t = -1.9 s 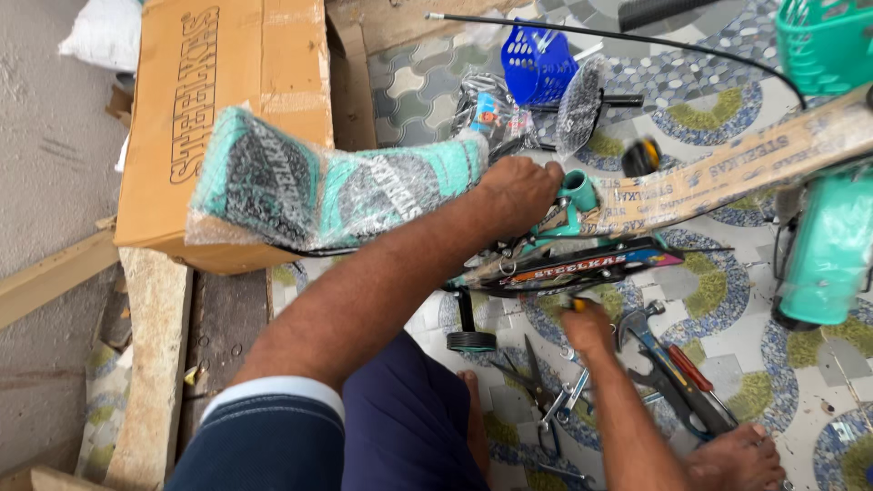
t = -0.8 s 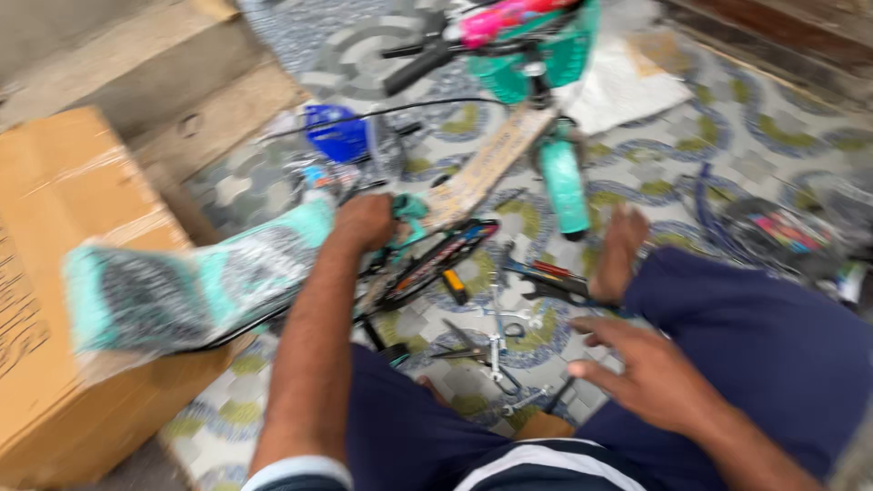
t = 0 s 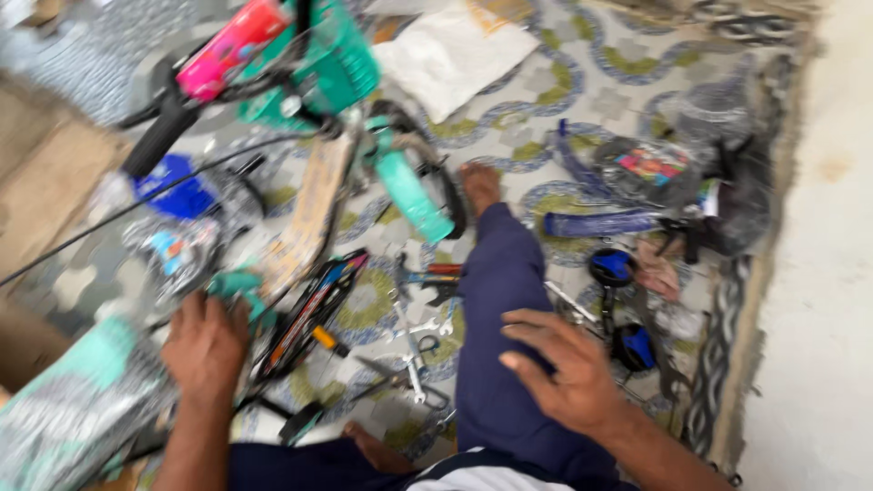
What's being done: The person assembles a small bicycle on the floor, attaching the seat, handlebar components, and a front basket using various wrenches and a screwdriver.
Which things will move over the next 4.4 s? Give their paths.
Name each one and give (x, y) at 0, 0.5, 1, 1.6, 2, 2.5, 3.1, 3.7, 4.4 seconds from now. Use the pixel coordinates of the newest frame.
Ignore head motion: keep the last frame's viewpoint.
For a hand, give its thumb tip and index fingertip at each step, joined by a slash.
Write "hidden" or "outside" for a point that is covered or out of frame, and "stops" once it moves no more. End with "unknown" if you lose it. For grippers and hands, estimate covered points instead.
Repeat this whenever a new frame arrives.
small teal bicycle: (259, 289) (266, 283) (270, 269) (302, 268) (303, 261) (271, 259) (255, 243) stops
plastic-wrapped saddle with backrest: (205, 229) (205, 229) (205, 229) (205, 229) (184, 222) outside outside outside outside
small blue plastic basket: (173, 188) (173, 188) (173, 188) (173, 188) (129, 161) (46, 212) stops
left hand: (243, 304)/(219, 307) (245, 320)/(240, 313) (245, 291)/(223, 278) (277, 285)/(253, 273) (273, 279)/(254, 269) (210, 295)/(170, 281) outside outside outside
right hand: (506, 354)/(508, 329) (469, 304)/(468, 283) (290, 272)/(282, 253) (196, 183)/(161, 140) (167, 183)/(164, 160) (27, 116)/(49, 98) (87, 358)/(105, 304) (171, 395)/(212, 374) (187, 444)/(122, 388)

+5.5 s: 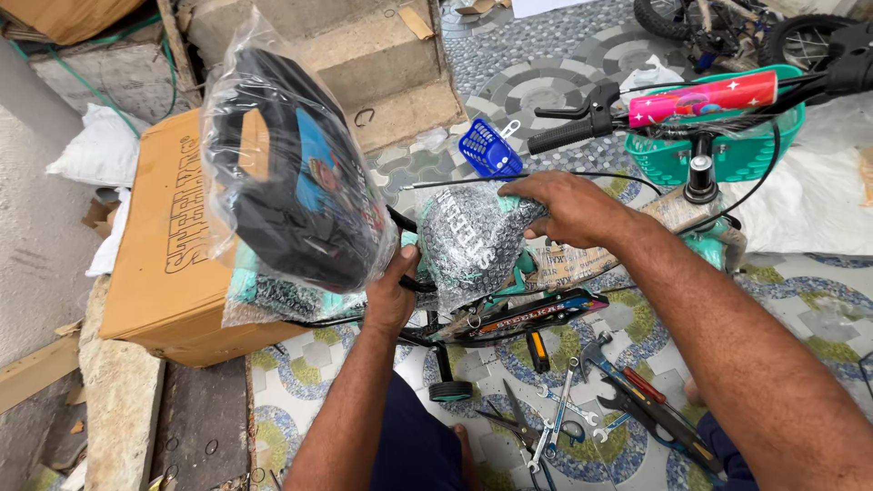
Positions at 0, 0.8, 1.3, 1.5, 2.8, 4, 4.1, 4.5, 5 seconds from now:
small teal bicycle: (552, 270) (552, 270) (552, 270) (552, 270) (581, 249) (550, 255) (540, 259) (532, 281) (532, 281)
plastic-wrapped saddle with backrest: (382, 218) (393, 215) (382, 224) (375, 224) (409, 228) (389, 210) (381, 202) (388, 193) (380, 214)
left hand: (407, 253)/(393, 225) (421, 222)/(406, 204) (422, 230)/(405, 223) (412, 229)/(396, 220) (417, 223)/(417, 223) (378, 217)/(384, 217) (354, 222)/(360, 222) (390, 300)/(362, 283) (407, 280)/(391, 258)
right hand: (526, 238)/(504, 190) (534, 223)/(510, 179) (447, 162)/(453, 156) (456, 126)/(486, 167) (441, 150)/(458, 182) (583, 229)/(589, 261) (596, 286)/(591, 309) (555, 314)/(563, 328) (556, 357)/(566, 364)

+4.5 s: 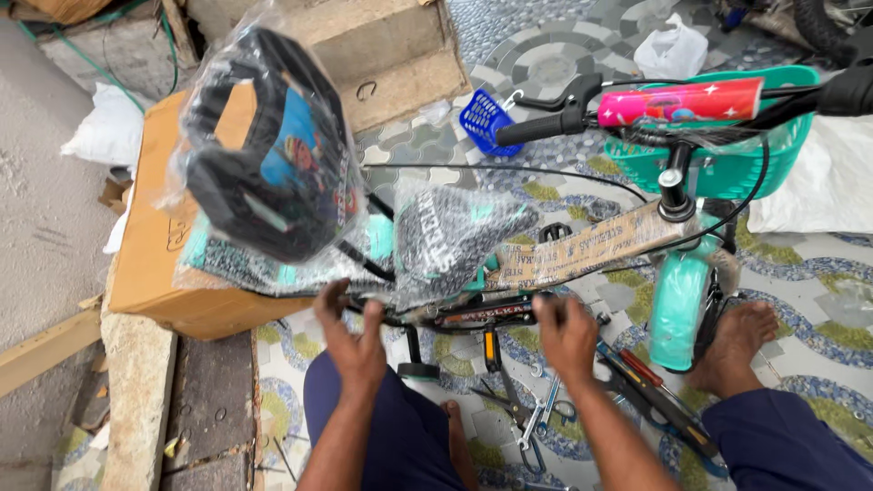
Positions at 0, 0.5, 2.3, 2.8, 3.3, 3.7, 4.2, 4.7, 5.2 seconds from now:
plastic-wrapped saddle with backrest: (357, 198) (352, 219) (354, 277) (347, 209) (340, 218) (346, 211) (354, 203) (361, 208) (364, 211)
small steel wrench: (556, 481) (556, 481) (556, 481) (556, 481) (556, 481) (556, 481) (546, 434) (535, 383) (523, 329)
left hand: (367, 302)/(341, 287) (385, 281)/(367, 260) (460, 277)/(442, 255) (483, 279)/(452, 209) (463, 270)/(435, 206) unknown
right hand: (541, 303)/(551, 316) (551, 343)/(564, 350) outside (531, 467)/(540, 473) (571, 460)/(567, 449) outside/(566, 490) (560, 482)/(562, 482) (556, 488)/(555, 483) (529, 331)/(520, 324)

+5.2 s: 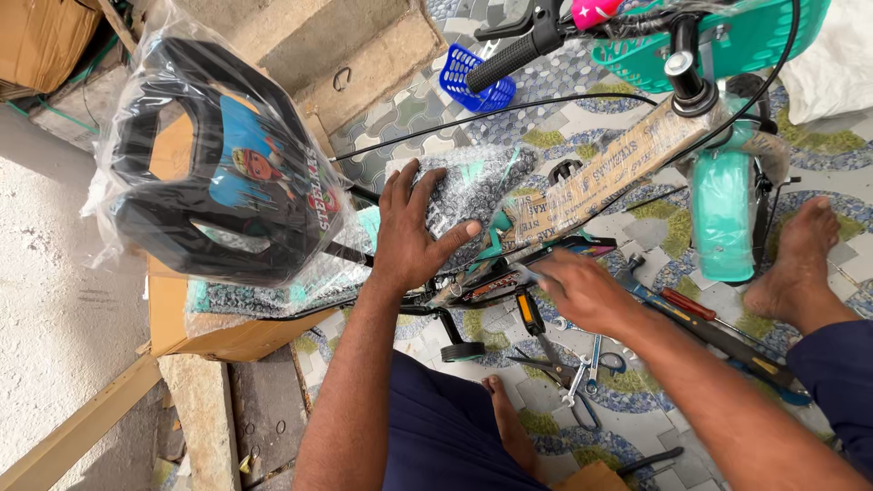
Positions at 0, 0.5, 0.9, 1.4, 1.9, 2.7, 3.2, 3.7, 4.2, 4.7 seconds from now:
small steel wrench: (535, 276) (497, 233) (535, 218) (508, 223) (504, 242) (498, 226) hidden hidden hidden (488, 222)
right hand: (549, 277)/(540, 271) (502, 243)/(495, 237) (538, 230)/(547, 199) (508, 227)/(509, 223) (498, 246)/(510, 248) (523, 234)/(517, 230) (523, 234)/(520, 232) (512, 232)/(520, 234) (517, 226)/(517, 227) (509, 235)/(520, 235)

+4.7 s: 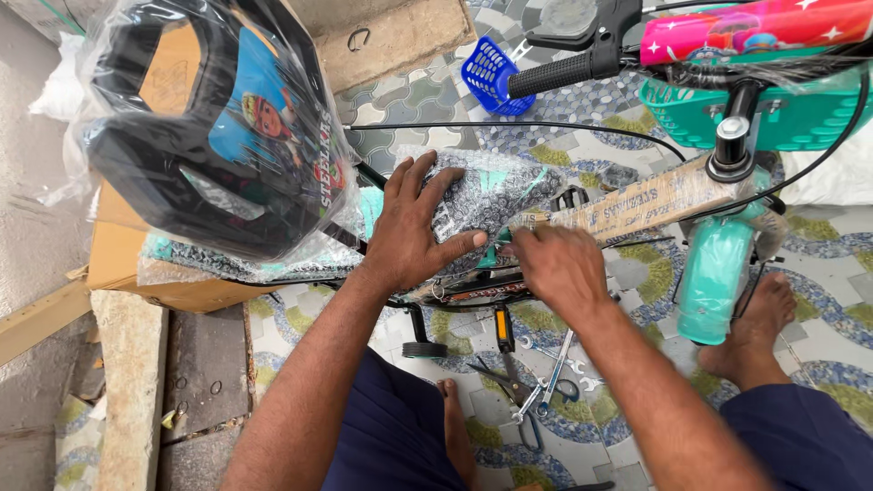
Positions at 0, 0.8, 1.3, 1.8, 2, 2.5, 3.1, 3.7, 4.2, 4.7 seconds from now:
plastic-wrapped saddle with backrest: (341, 164) (338, 173) (335, 174) (338, 171) (338, 169) (333, 169) (337, 171) (335, 166) (349, 150) (361, 120)
left hand: (487, 243)/(456, 172) (483, 244)/(452, 175) (484, 242)/(452, 173) (484, 240)/(451, 172) (484, 239)/(451, 170) (481, 240)/(450, 171) (481, 239)/(451, 170) (477, 231)/(450, 165) (477, 216)/(458, 158) (485, 189)/(468, 136)
right hand: (517, 250)/(527, 252) (518, 250)/(518, 251) (513, 251)/(528, 252) (510, 245)/(526, 247) (505, 239)/(521, 239) (505, 252)/(520, 264) (508, 249)/(521, 256) (511, 242)/(520, 249) (518, 233)/(537, 236) (510, 226)/(533, 228)

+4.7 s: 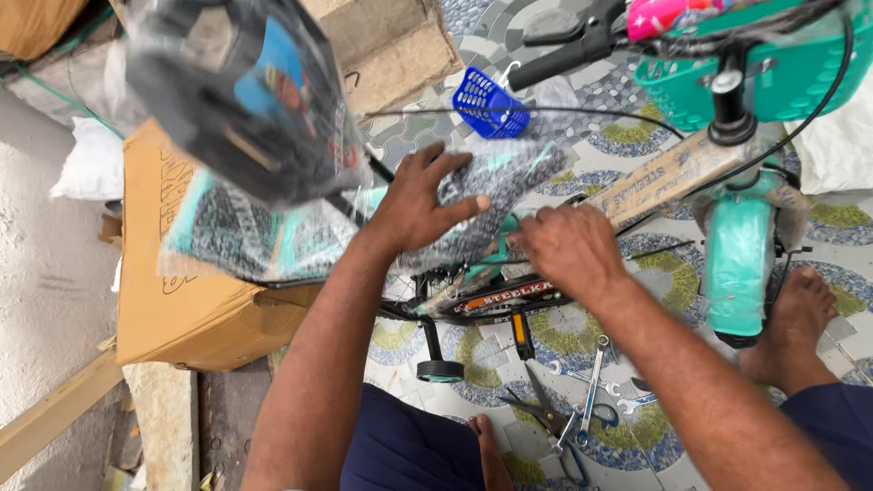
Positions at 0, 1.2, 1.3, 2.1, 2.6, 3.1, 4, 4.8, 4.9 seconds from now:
small teal bicycle: (518, 243) (503, 253) (501, 243) (504, 242) (505, 234) (511, 238) (506, 238) (501, 232) (500, 230)
plastic-wrapped saddle with backrest: (357, 150) (404, 156) (400, 150) (411, 151) (406, 141) stops
small steel wrench: hidden (514, 232) (508, 224) (517, 212) hidden hidden (508, 213) hidden hidden
left hand: (483, 208)/(463, 158) (474, 159)/(469, 137) (475, 160)/(470, 137) (479, 154)/(472, 134) (483, 150)/(476, 130) (479, 153)/(474, 136) (476, 145)/(470, 129) stops
right hand: (511, 243)/(534, 244) (515, 236)/(534, 244) (516, 227)/(540, 229) (517, 223)/(543, 221) (528, 215)/(553, 214) (530, 224)/(552, 227) (511, 215)/(541, 213) (506, 210)/(535, 206) (508, 211)/(536, 207)

